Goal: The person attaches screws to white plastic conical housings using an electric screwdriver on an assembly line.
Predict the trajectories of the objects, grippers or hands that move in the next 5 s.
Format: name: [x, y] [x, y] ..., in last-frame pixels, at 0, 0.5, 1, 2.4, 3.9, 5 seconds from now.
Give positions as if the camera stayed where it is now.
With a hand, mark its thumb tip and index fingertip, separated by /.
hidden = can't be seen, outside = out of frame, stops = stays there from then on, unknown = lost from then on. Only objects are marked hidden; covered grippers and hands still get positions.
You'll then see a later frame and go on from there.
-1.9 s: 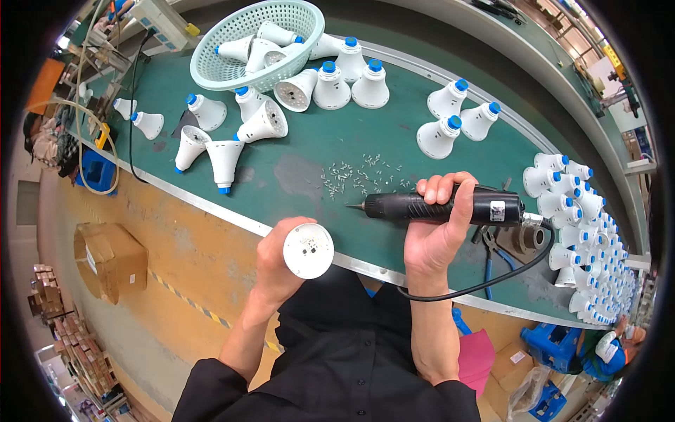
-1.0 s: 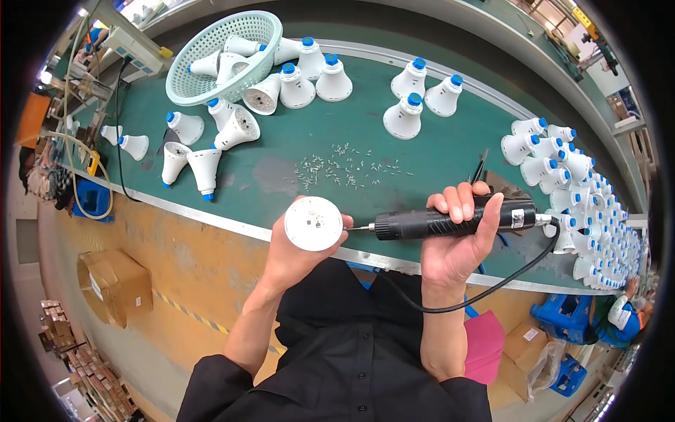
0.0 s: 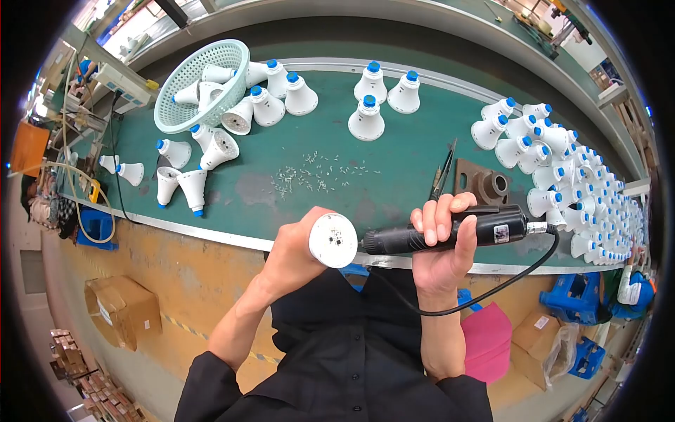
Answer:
black electric screwdriver: [445, 233] [460, 235] [462, 245] [489, 247] [465, 253] [424, 263]
white conical lamp housing: [332, 241] [327, 257] [325, 263] [324, 251] [332, 266] [331, 292]
left hand: [341, 246]/[337, 223] [344, 267]/[337, 239] [338, 277]/[334, 260] [308, 271]/[317, 238] [312, 281]/[327, 261] [340, 294]/[333, 274]
right hand: [477, 219]/[457, 211] [500, 220]/[481, 211] [524, 232]/[501, 218] [555, 239]/[535, 226] [533, 243]/[508, 229] [469, 253]/[447, 238]

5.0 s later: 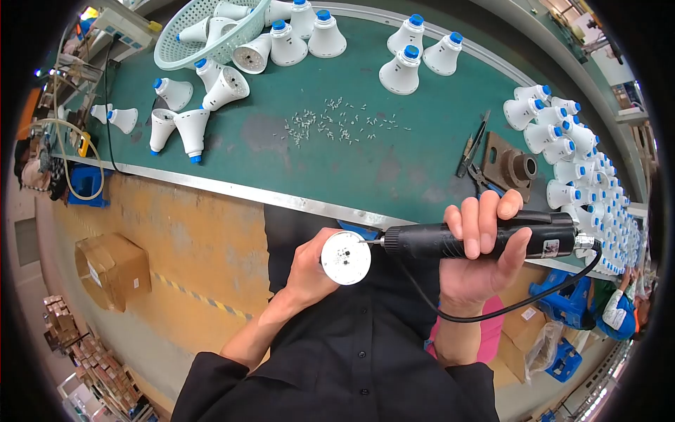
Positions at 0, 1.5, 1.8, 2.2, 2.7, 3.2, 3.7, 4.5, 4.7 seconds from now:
black electric screwdriver: [480, 237] [467, 233] [465, 224] [462, 227] [464, 230] [496, 249] [540, 236] [541, 244] [539, 247]
white conical lamp housing: [345, 257] [348, 260] [347, 260] [348, 259] [349, 259] [357, 258] [389, 233] [605, 206] [629, 208]
left hand: [355, 261]/[349, 237] [356, 261]/[354, 240] [356, 262]/[354, 240] [356, 262]/[354, 240] [357, 264]/[358, 240] [366, 268]/[368, 242] [372, 232]/[392, 202] [604, 222]/[605, 196] [626, 212]/[634, 188]
right hand: [532, 235]/[507, 213] [504, 224]/[486, 203] [485, 208]/[476, 193] [477, 211]/[472, 197] [473, 227]/[470, 208] [515, 280]/[502, 235] [574, 244]/[562, 227] [549, 234]/[542, 227] [551, 235]/[544, 226]

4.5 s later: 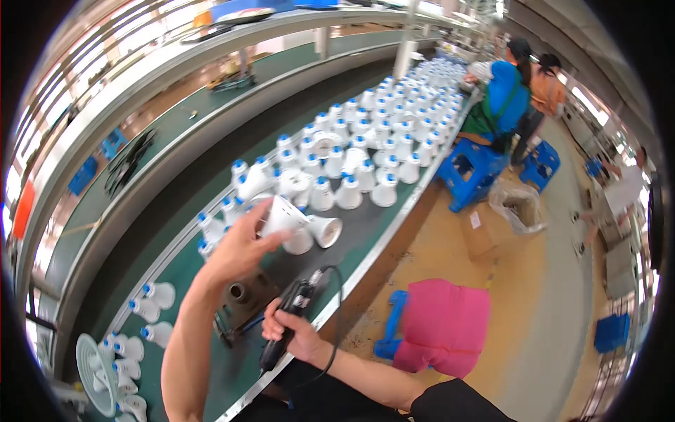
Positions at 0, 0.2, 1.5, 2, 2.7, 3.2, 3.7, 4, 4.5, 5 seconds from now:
black electric screwdriver: [287, 322] [291, 323] [211, 355] [198, 350] [189, 357] [194, 356] [210, 354] [219, 359] [221, 359] [212, 369]
white conical lamp housing: [281, 218] [320, 145] hidden hidden hidden hidden hidden hidden hidden hidden
left hand: [288, 234]/[280, 205] [314, 161]/[300, 129] [192, 403]/[158, 395] [213, 416]/[180, 391] [201, 401]/[180, 388] [199, 390]/[191, 386] [202, 395]/[195, 392] [206, 400]/[200, 396] [202, 405]/[201, 402] [198, 406]/[197, 405]
right hand: [278, 312]/[273, 314] [278, 313]/[273, 311] [207, 335]/[205, 334] [190, 329]/[189, 330] [180, 336]/[180, 337] [187, 335]/[185, 337] [206, 326]/[201, 331] [219, 321]/[211, 331] [216, 328]/[211, 335] [217, 329]/[210, 340]

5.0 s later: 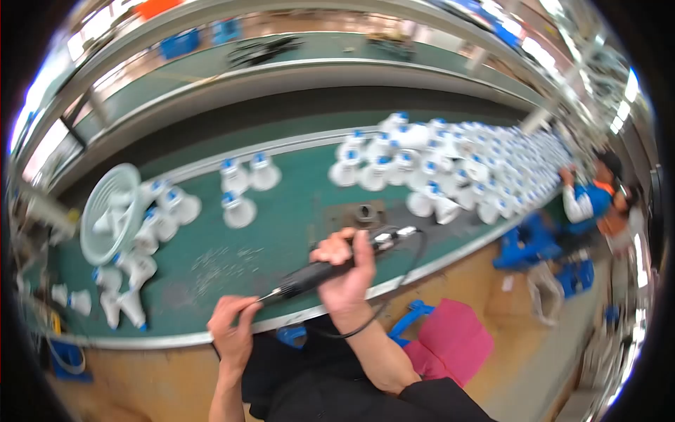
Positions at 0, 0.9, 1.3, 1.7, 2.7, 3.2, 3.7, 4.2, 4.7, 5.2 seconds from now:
black electric screwdriver: [327, 269] [353, 268] [329, 271] [317, 269] [344, 279] [329, 334] [323, 328] [316, 331] [317, 336] [317, 338]
white conical lamp housing: [140, 269] [140, 269] [140, 269] [140, 269] [188, 326] [298, 379] stops
left hand: [254, 304]/[254, 302] [245, 298]/[249, 289] [262, 305]/[266, 297] [206, 300]/[191, 281] [213, 345]/[201, 320] [306, 379]/[294, 362] stops
right hand: [367, 232]/[351, 239] [379, 234]/[363, 239] [368, 229]/[353, 238] [351, 229]/[338, 237] [383, 242]/[366, 247] [347, 324]/[339, 317] [338, 315]/[326, 312] [322, 327]/[318, 318] [320, 332]/[322, 323] [319, 341]/[321, 329]

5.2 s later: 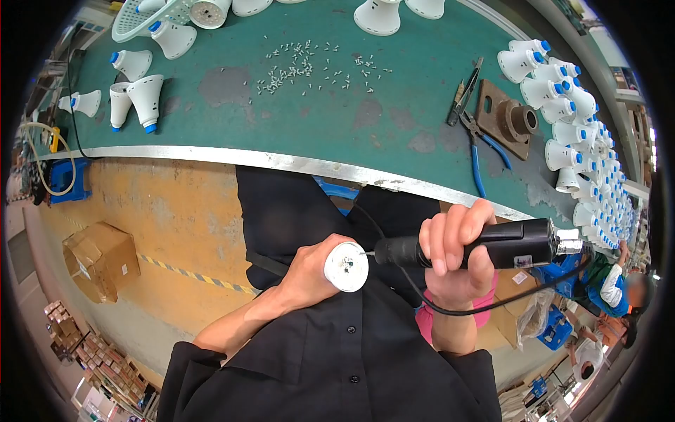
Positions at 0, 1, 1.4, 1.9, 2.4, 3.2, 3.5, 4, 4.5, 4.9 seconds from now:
black electric screwdriver: [466, 247] [427, 63] [434, 61] [492, 116] [511, 152] [506, 155] [510, 156] [515, 160] [523, 195] [476, 207]
white conical lamp housing: [346, 266] [258, 145] [271, 116] [249, 117] [249, 117] [249, 117] [249, 117] [273, 114] [313, 213] [329, 236]
left hand: [354, 272]/[354, 246] [269, 140]/[252, 109] [298, 142]/[275, 73] [341, 137]/[330, 92] [346, 142]/[346, 131] [344, 147]/[346, 138] [347, 153]/[349, 143] [277, 150]/[263, 80] [342, 233]/[324, 184] [349, 247]/[335, 215]
right hand: [478, 259]/[471, 234] [469, 38]/[445, 37] [478, 37]/[453, 37] [556, 110]/[531, 95] [568, 148]/[547, 129] [560, 149]/[539, 130] [563, 149]/[541, 131] [567, 154]/[549, 141] [586, 196]/[568, 176] [532, 207]/[504, 183]

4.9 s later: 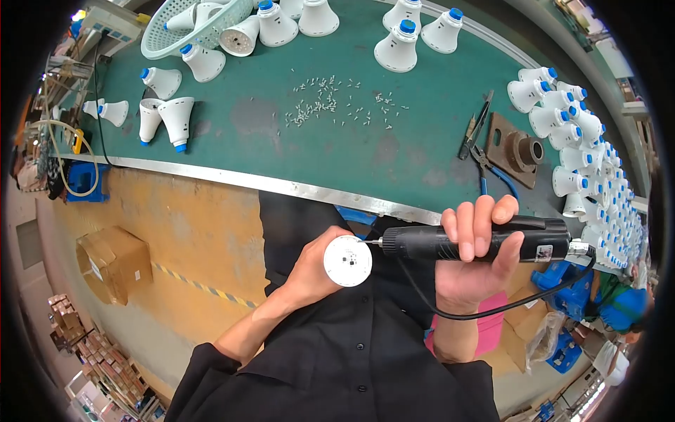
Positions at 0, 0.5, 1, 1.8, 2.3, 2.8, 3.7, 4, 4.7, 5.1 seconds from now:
black electric screwdriver: [477, 241] [462, 234] [459, 236] [455, 240] [465, 242] [509, 158] [513, 134] [520, 138] [544, 190] [547, 203]
white conical lamp housing: [347, 261] [349, 261] [352, 263] [352, 264] [351, 265] [337, 170] [342, 187] stops
left hand: [365, 271]/[353, 241] [356, 266]/[354, 244] [356, 265]/[356, 245] [358, 269]/[355, 249] [357, 273]/[358, 253] [343, 190]/[342, 127] [387, 125]/[394, 102] [384, 120]/[384, 111] [406, 157]/[405, 146] [407, 172]/[409, 160]
right hand: [525, 240]/[502, 219] [503, 227]/[482, 211] [487, 233]/[467, 211] [458, 240]/[459, 220] [478, 268]/[463, 229] [551, 148]/[535, 139] [556, 128]/[537, 115] [561, 134]/[542, 121] [589, 189]/[573, 173] [590, 202]/[577, 186]

